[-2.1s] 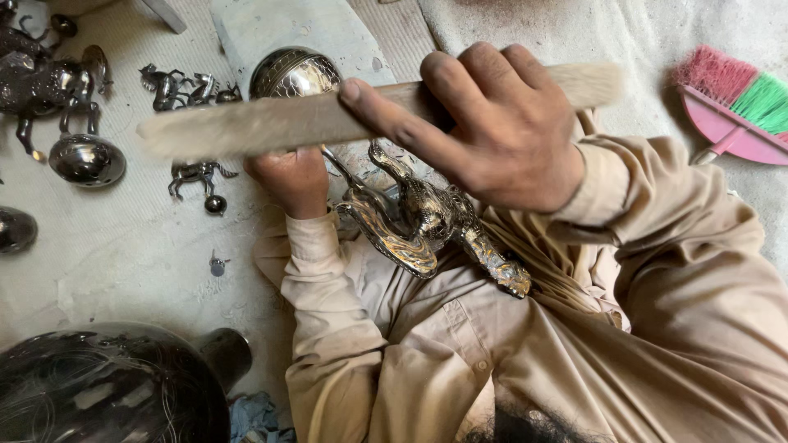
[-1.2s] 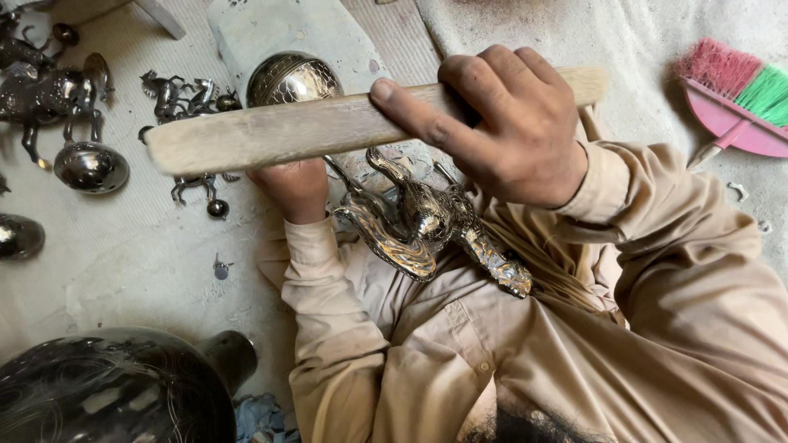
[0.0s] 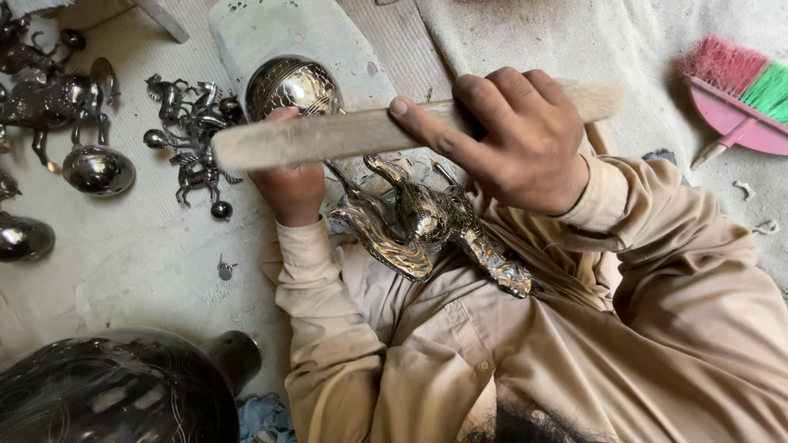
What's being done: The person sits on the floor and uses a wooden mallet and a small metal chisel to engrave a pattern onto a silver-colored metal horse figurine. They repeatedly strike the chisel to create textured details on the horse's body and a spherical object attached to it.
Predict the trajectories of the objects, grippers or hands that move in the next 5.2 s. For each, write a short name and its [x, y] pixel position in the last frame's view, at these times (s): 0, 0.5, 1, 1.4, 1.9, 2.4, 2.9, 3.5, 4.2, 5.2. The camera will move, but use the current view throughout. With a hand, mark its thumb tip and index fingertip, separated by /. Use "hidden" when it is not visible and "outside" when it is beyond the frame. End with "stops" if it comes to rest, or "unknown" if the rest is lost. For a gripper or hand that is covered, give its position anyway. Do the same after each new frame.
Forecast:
flat wooden mallet stick: [416, 126] [425, 95] [410, 99] [402, 84] [362, 111] [390, 115] [404, 95] [369, 117] [628, 122] [634, 134]
small metal chisel with red band: hidden [248, 145] [267, 138] [281, 132] hidden hidden hidden hidden [353, 209] [243, 232]
large engraved metal horse figurine on a sphere: [410, 209] [410, 209] [410, 209] [410, 209] [410, 209] [410, 209] [410, 209] [410, 209] [424, 228] [345, 301]
left hand: [303, 126]/[294, 117] [281, 135]/[245, 133] [285, 134]/[276, 128] [297, 133]/[282, 129] [285, 134]/[283, 127] [288, 135]/[266, 127] [291, 132]/[276, 122] [290, 135]/[273, 123] [404, 224]/[366, 211] [265, 250]/[280, 225]
right hand: [459, 107]/[393, 104] [454, 96]/[411, 74] [389, 115]/[329, 108] [396, 106]/[343, 84] [347, 136]/[279, 123] [322, 149]/[250, 131] [356, 127]/[290, 105] [373, 132]/[296, 115] [610, 156]/[632, 135] [380, 290]/[376, 259]

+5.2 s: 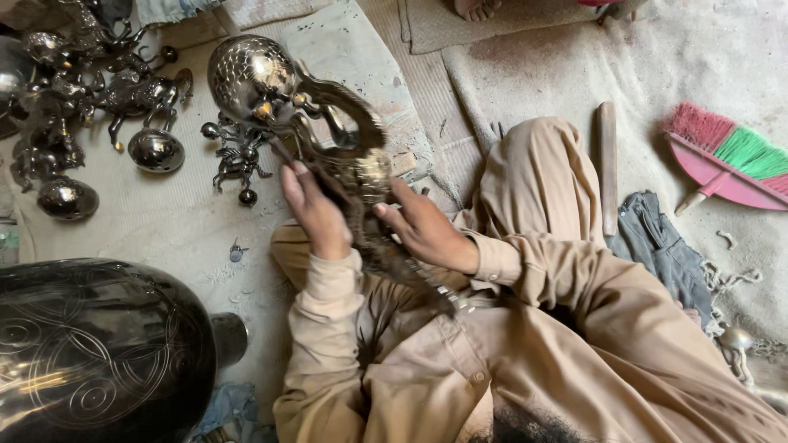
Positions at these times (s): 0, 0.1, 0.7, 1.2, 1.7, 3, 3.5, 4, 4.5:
flat wooden mallet stick: [608, 169] [608, 169] [608, 169] [608, 169] [595, 143] [378, 8] [371, 18] [363, 33] [407, 41]
small metal chisel with red band: [282, 151] [272, 156] [332, 175] [323, 160] [266, 104] [295, 62] [296, 70] [298, 73] [287, 61]
large engraved metal horse figurine on a sphere: [355, 185] [336, 183] [367, 189] [367, 172] [355, 171] stops
left hand: [295, 166]/[309, 156] [287, 168]/[305, 167] [337, 179]/[344, 190] [331, 165]/[340, 170] [290, 103]/[270, 95] [312, 66]/[297, 58] [312, 70]/[299, 73] [313, 72]/[302, 74] [307, 69]/[291, 56]
right hand: [379, 207]/[379, 187] [361, 217]/[361, 202] [395, 242]/[389, 217] [410, 211]/[402, 201] [574, 142]/[594, 129] [386, 1]/outside [380, 10]/outside [392, 23]/[348, 1] [415, 34]/[388, 10]

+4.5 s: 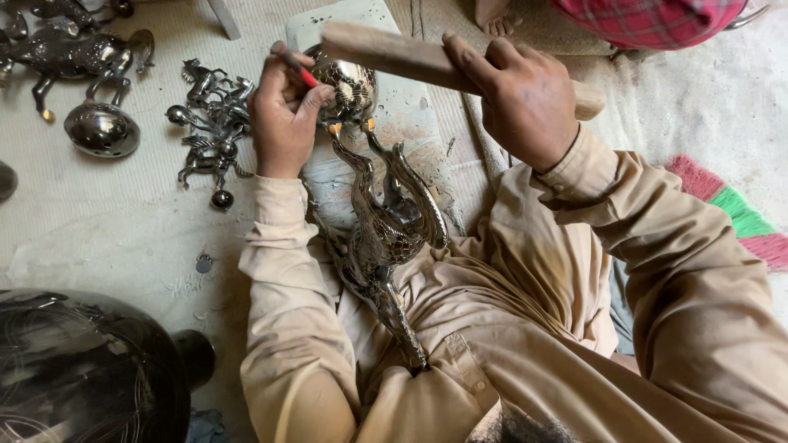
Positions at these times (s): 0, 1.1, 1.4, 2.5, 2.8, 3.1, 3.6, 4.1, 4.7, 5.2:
flat wooden mallet stick: [458, 69] [434, 55] [441, 60] [453, 73] [462, 70] [431, 46] [400, 51] [395, 60] [410, 64] [462, 82]
small metal chisel with red band: [303, 73] [316, 79] [314, 85] [306, 90] [290, 76] [294, 80] [297, 82] [296, 83] [301, 89] [309, 95]
left hand: [328, 85]/[310, 66] [338, 91]/[321, 77] [335, 92]/[321, 77] [326, 94]/[309, 84] [320, 81]/[296, 64] [317, 78]/[295, 79] [322, 81]/[298, 78] [319, 82]/[297, 75] [323, 87]/[308, 86] [321, 93]/[307, 82]
right hand: [479, 70]/[454, 36] [470, 60]/[446, 28] [475, 61]/[448, 19] [469, 78]/[441, 48] [468, 66]/[430, 26] [446, 50]/[390, 10] [426, 59]/[368, 4] [430, 68]/[363, 11] [436, 80]/[381, 29] [445, 86]/[393, 43]

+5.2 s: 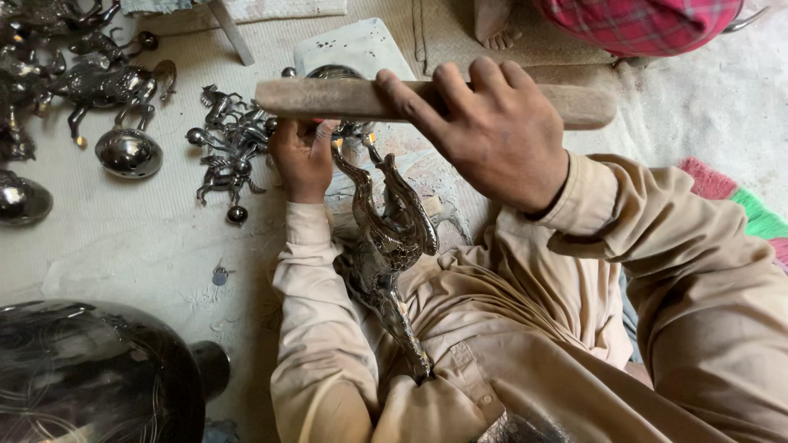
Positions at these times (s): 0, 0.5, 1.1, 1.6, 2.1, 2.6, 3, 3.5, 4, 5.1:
flat wooden mallet stick: [433, 102] [437, 122] [409, 195] [495, 181] [520, 130] [507, 144] [533, 137] [515, 63] [495, 31] [499, 40]
small metal chisel with red band: [316, 121] [289, 142] [280, 234] [274, 299] [223, 247] [236, 181] [349, 30] [385, 5] [405, 11] [380, 19]
large engraved metal horse figurine on a sphere: [385, 249] [385, 249] [389, 262] [386, 300] [386, 252] [382, 200] [402, 182] stops
left hand: [328, 119]/[315, 110] [313, 135]/[302, 133] [319, 256]/[333, 241] [279, 297]/[290, 292] [239, 251]/[251, 243] [253, 181]/[259, 174] [372, 53]/[359, 20] [393, 25]/outside [402, 33]/[406, 1] [389, 30]/[379, 10]
right hand: [433, 107]/[383, 72] [469, 126]/[435, 88] [424, 278]/[422, 220] [452, 266]/[441, 224] [480, 163]/[479, 145] [479, 166]/[482, 164] [522, 199]/[533, 173] [519, 130]/[535, 81] [513, 75]/[524, 10] [522, 61]/[520, 10]

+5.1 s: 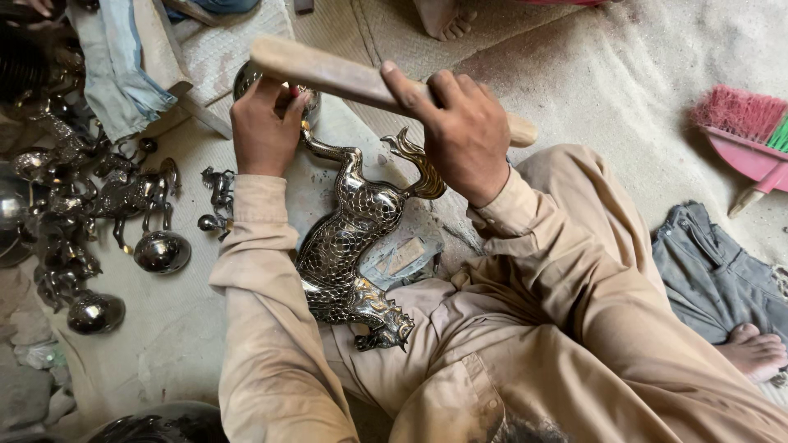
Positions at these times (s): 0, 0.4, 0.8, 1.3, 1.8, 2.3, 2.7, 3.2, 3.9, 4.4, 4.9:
flat wooden mallet stick: [389, 91] [377, 76] [396, 95] [383, 94] [372, 96] [393, 102] [396, 109] [396, 116] [395, 115] [392, 93] [373, 115]
small metal chisel with red band: [294, 91] [295, 88] [271, 94] [286, 101] [298, 108] [295, 108] [300, 117] hidden hidden [286, 113] hidden
left hand: [307, 96]/[289, 84] [311, 95]/[293, 85] [291, 94]/[272, 84] [303, 109]/[287, 89] [315, 114]/[297, 105] [310, 118]/[292, 100] [311, 119]/[297, 105] [313, 120]/[300, 105] [313, 118]/[299, 105] [304, 114]/[285, 108] [302, 121]/[285, 107]
right hand: [426, 95]/[391, 62] [426, 98]/[398, 61] [433, 109]/[404, 66] [427, 111]/[392, 69] [410, 104]/[374, 74] [423, 115]/[392, 81] [428, 112]/[396, 85] [429, 119]/[392, 95] [422, 119]/[390, 93] [427, 105]/[392, 72] [412, 112]/[365, 93]

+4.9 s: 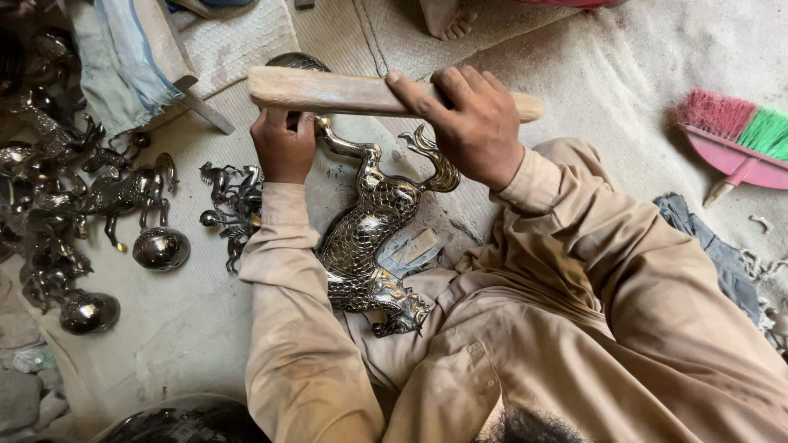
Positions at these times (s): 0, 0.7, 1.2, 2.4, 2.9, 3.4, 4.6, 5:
flat wooden mallet stick: [394, 97] [410, 99] [426, 96] [385, 91] [357, 105] [341, 110] [389, 100] [420, 108]
small metal chisel with red band: hidden hidden [271, 111] [299, 116] hidden hidden [268, 119] [219, 291]
left hand: [312, 108]/[297, 92] [317, 108]/[305, 92] [298, 108]/[279, 98] [310, 115]/[294, 110] [302, 120]/[286, 112] [301, 118]/[289, 113] [284, 112]/[274, 108] [234, 283]/[245, 275]
right hand: [431, 96]/[389, 74] [435, 100]/[400, 76] [440, 101]/[423, 70] [414, 93]/[365, 74] [392, 106]/[327, 90] [379, 113]/[321, 90] [416, 103]/[382, 67] [436, 158]/[441, 123]

